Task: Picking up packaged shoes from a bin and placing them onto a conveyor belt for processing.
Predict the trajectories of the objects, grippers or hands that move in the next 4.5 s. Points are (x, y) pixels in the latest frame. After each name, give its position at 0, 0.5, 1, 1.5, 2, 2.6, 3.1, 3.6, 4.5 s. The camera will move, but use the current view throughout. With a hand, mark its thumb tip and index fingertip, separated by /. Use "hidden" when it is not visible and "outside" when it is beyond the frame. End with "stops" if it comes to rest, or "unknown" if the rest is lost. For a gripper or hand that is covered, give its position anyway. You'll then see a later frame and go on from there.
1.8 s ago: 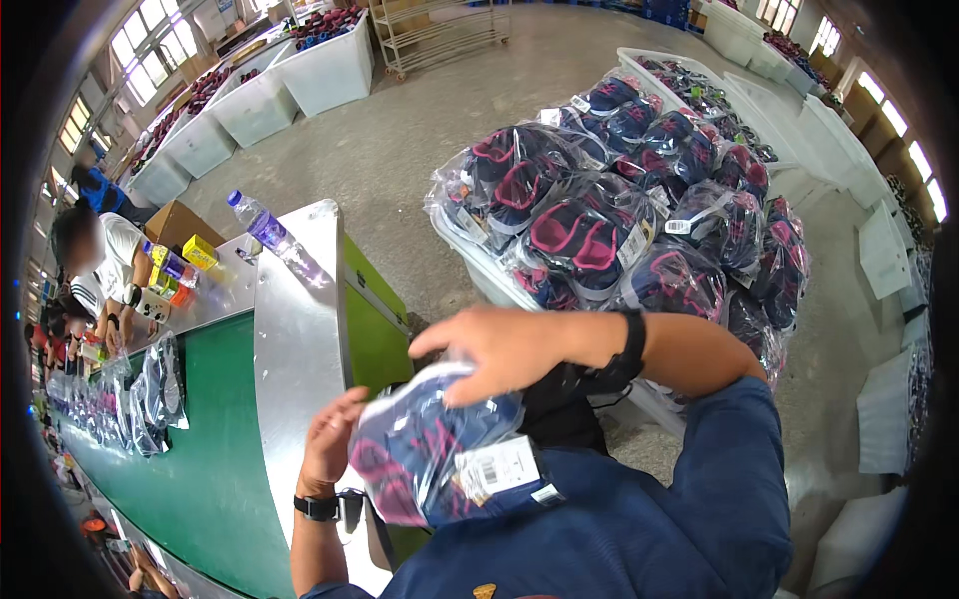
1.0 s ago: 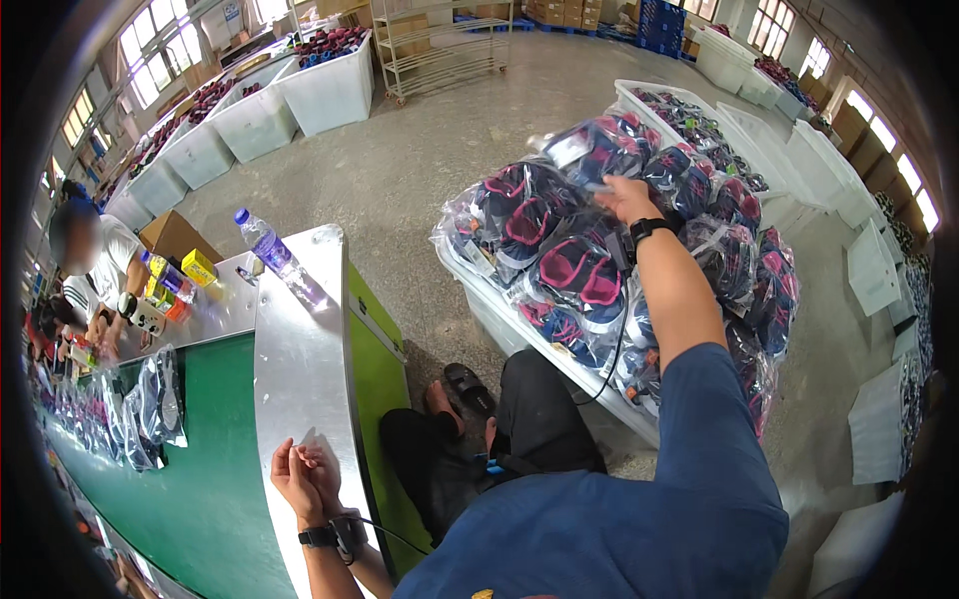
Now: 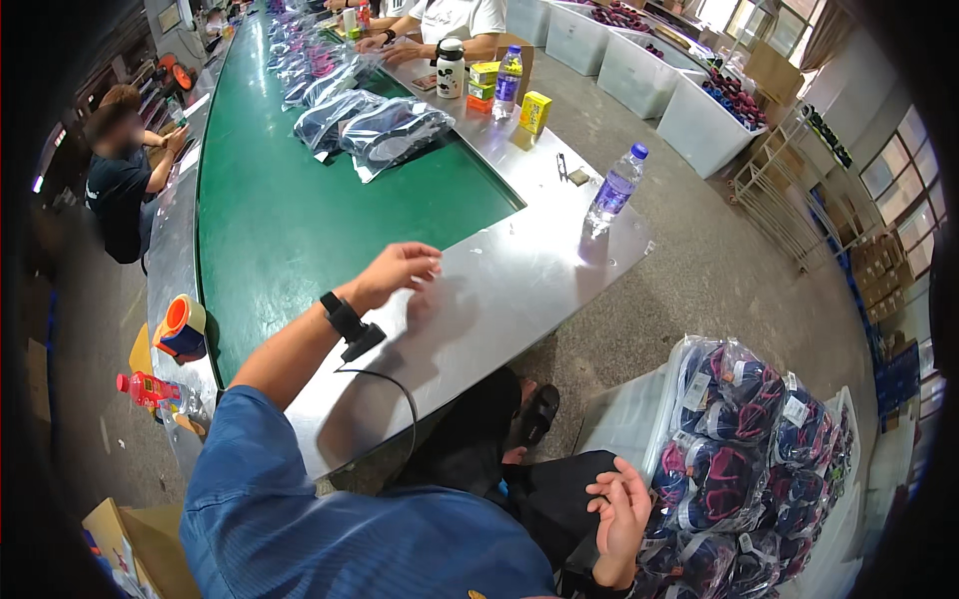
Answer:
bagged navy and pink shoes: (394, 132) (402, 127) (414, 141) (437, 188) (460, 205) (528, 510) (701, 468) (776, 500) (776, 500)
left hand: (435, 264)/(441, 258) (421, 155)/(401, 133) (448, 207)/(421, 177) (427, 184)/(432, 200) (402, 202)/(441, 207) (495, 433)/(512, 436) (505, 337)/(514, 335) (463, 334)/(473, 327) (469, 318)/(480, 312)
right hand: (618, 481)/(620, 461) (608, 479)/(610, 465) (573, 472)/(572, 460) (568, 494)/(572, 479) (586, 501)/(594, 483) (585, 504)/(578, 478) (757, 538)/(752, 519) (739, 541)/(727, 521) (615, 582)/(623, 562)

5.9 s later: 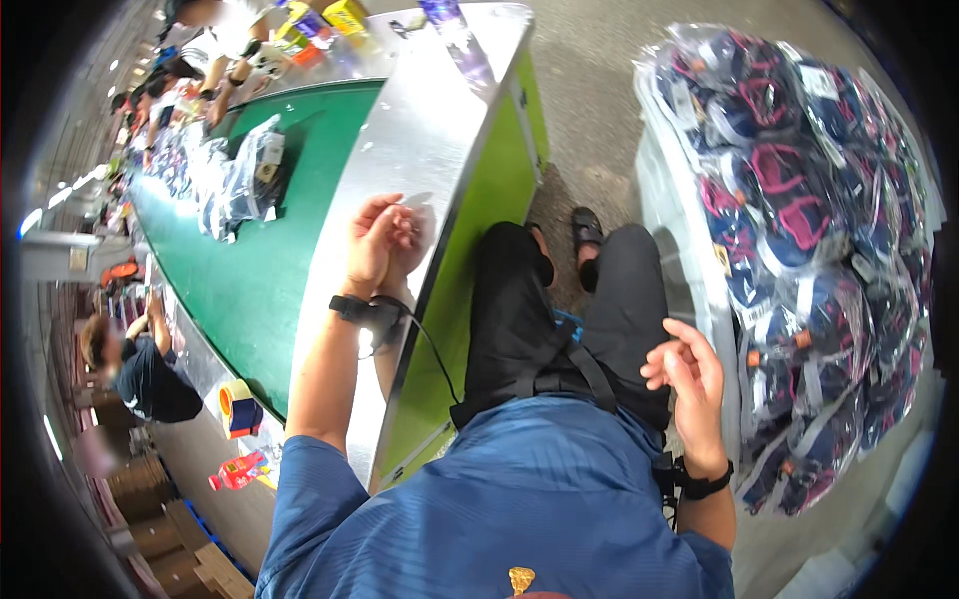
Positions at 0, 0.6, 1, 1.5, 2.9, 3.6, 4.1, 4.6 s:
blue-framed stool with orange seat: hidden hidden hidden hidden hidden hidden (578, 530) (603, 514)
left hand: (391, 209)/(398, 196) (385, 208)/(389, 197) (394, 206)/(399, 196) (386, 209)/(390, 196) (378, 209)/(384, 196) (393, 264)/(393, 251) (361, 286)/(363, 286) (399, 279)/(407, 280)
right hand: (669, 351)/(667, 324) (669, 342)/(664, 323) (675, 338)/(671, 315) (652, 334)/(648, 312) (670, 323)/(669, 308) (617, 368)/(602, 378) (583, 470)/(585, 463) (618, 451)/(620, 444)

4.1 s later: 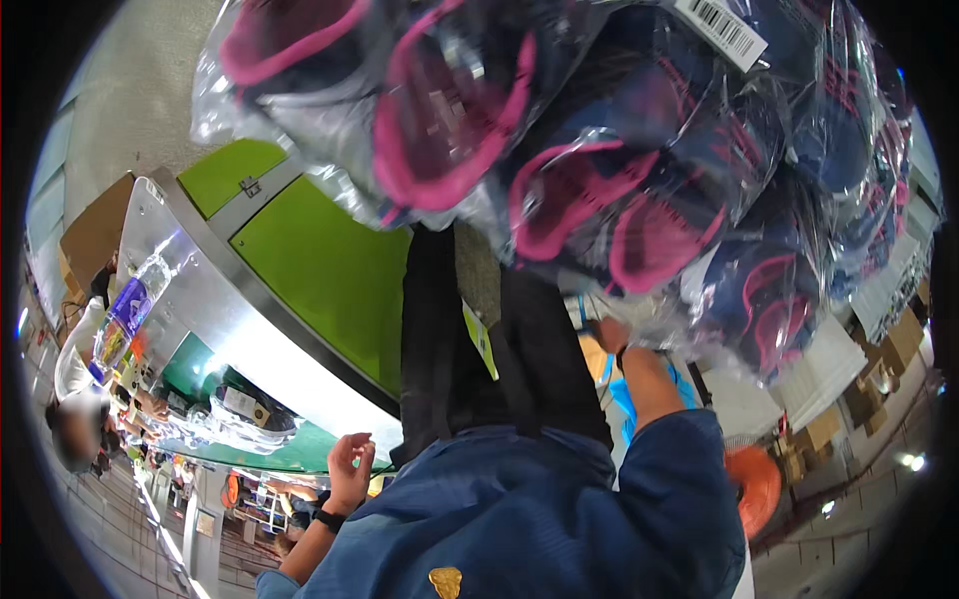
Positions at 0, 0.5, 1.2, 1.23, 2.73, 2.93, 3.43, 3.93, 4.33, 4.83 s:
bagged navy and pink shoes: (252, 415) (252, 415) (259, 394) (259, 385) (291, 400) (277, 398) (252, 461) outside hidden hidden
blue-framed stool with orange seat: (622, 374) (631, 355) hidden hidden hidden hidden hidden hidden hidden hidden
left hand: (372, 446)/(371, 440) (379, 424)/(380, 410) (276, 399)/(272, 400) (266, 404)/(262, 408) (318, 415)/(309, 412) (297, 420)/(292, 403) (230, 470)/(226, 435) outside/(198, 500) (284, 409)/(260, 352) (354, 427)/(341, 408)
right hand: (595, 327)/(593, 315) (608, 307)/(608, 293) (602, 267)/(597, 252) (598, 270)/(593, 254) (398, 393)/(367, 369) (376, 407)/(344, 382) (260, 569)/(234, 474) outside/(447, 569) unknown

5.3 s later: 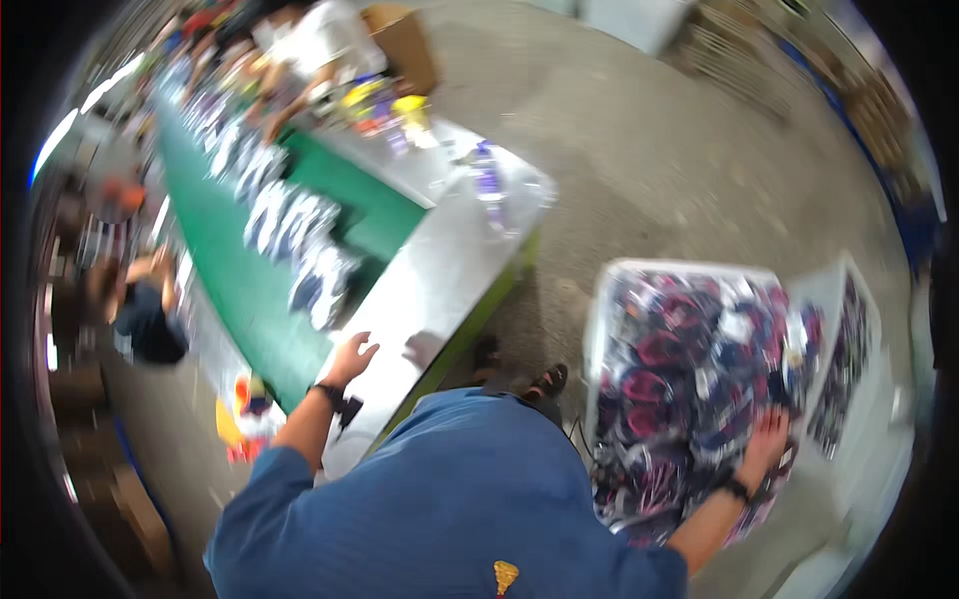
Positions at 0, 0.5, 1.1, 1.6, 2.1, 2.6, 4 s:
bagged navy and pink shoes: (324, 282) (340, 289) (353, 298) (378, 301) (458, 330) (578, 353) (756, 335)
left hand: (376, 347)/(368, 334) (321, 282)/(310, 280) (325, 309)/(313, 290) (353, 312)/(346, 296) (404, 305)/(443, 271) (515, 265)/(532, 246) (311, 279)/(298, 274)
right hand: (784, 417)/(781, 406) (705, 407)/(704, 393) (577, 365)/(576, 357) (549, 358)/(551, 349) (567, 335)/(565, 320) (621, 398)/(641, 358) (686, 384)/(700, 378)

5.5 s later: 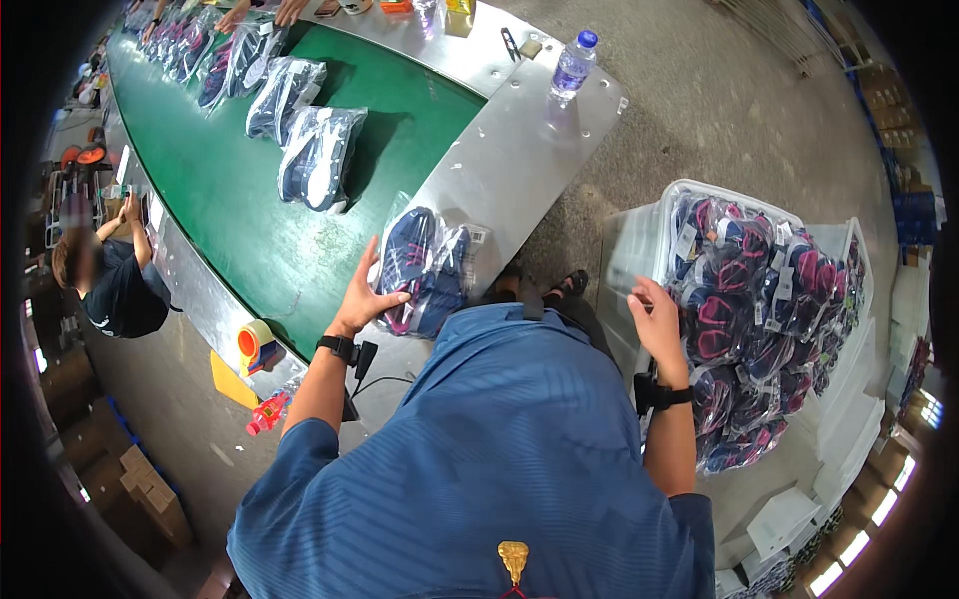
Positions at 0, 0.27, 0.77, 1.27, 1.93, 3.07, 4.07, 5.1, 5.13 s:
bagged navy and pink shoes: (430, 270) (455, 249) (596, 318) (673, 325) (743, 270) hidden (763, 276) stops
bagged navy and pink shoes: (321, 154) (321, 154) (321, 154) (321, 154) (321, 154) (397, 237) (688, 278) (786, 445) (786, 443)
left hand: (404, 290)/(373, 238) (412, 236)/(416, 215) (569, 260)/(580, 233) (645, 238)/(650, 248) (372, 244)/(373, 240) (368, 254)/(350, 219) (664, 277)/(671, 194) (585, 281)/(576, 260) (583, 284)/(573, 262)
right hand: (633, 299)/(639, 277) (627, 271)/(630, 248) (711, 248)/(673, 242) (739, 316)/(726, 319) (732, 311)/(736, 306) (676, 321)/(685, 304) (673, 327)/(716, 283) (786, 467)/(785, 461) (787, 467)/(787, 460)

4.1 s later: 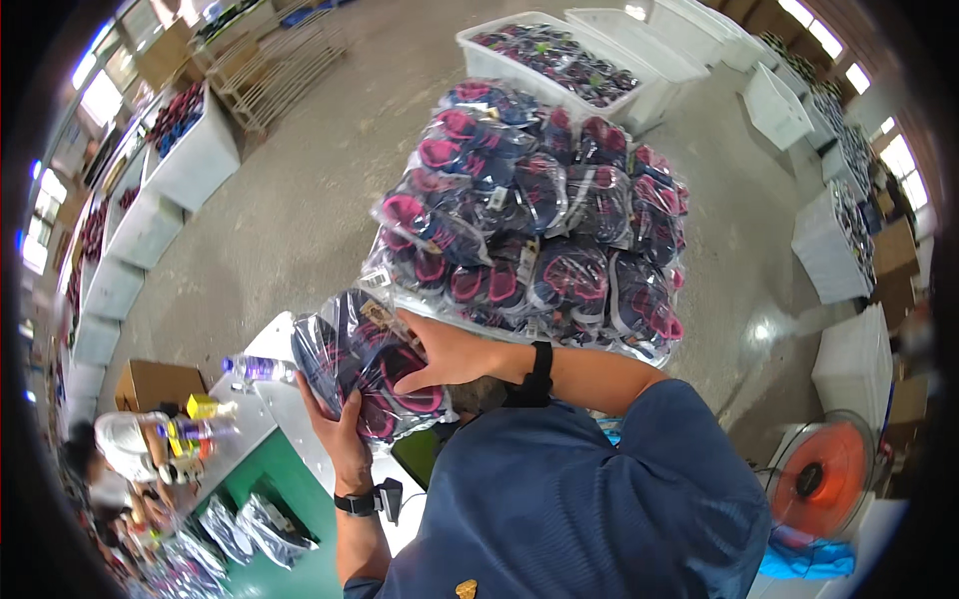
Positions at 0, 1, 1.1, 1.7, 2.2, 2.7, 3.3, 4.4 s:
bagged navy and pink shoes: (367, 367) (659, 150) (658, 149) (649, 162) stops
bagged navy and pink shoes: (273, 529) (273, 529) (273, 529) (273, 529) (273, 529) (273, 529) (300, 504) (378, 500)
left hand: (357, 396)/(306, 368) (404, 414)/(394, 410) (406, 416)/(395, 412) (403, 455)/(397, 451) (405, 461)/(400, 456) (397, 471)/(391, 465) (308, 518)/(294, 529) (363, 546)/(361, 537)
right hand: (402, 391)/(398, 313) (685, 151)/(680, 152) (686, 149)/(680, 149) (673, 147)/(664, 138) (669, 148)/(667, 134) (715, 217)/(711, 217) (649, 305)/(650, 311) (570, 379)/(568, 374)

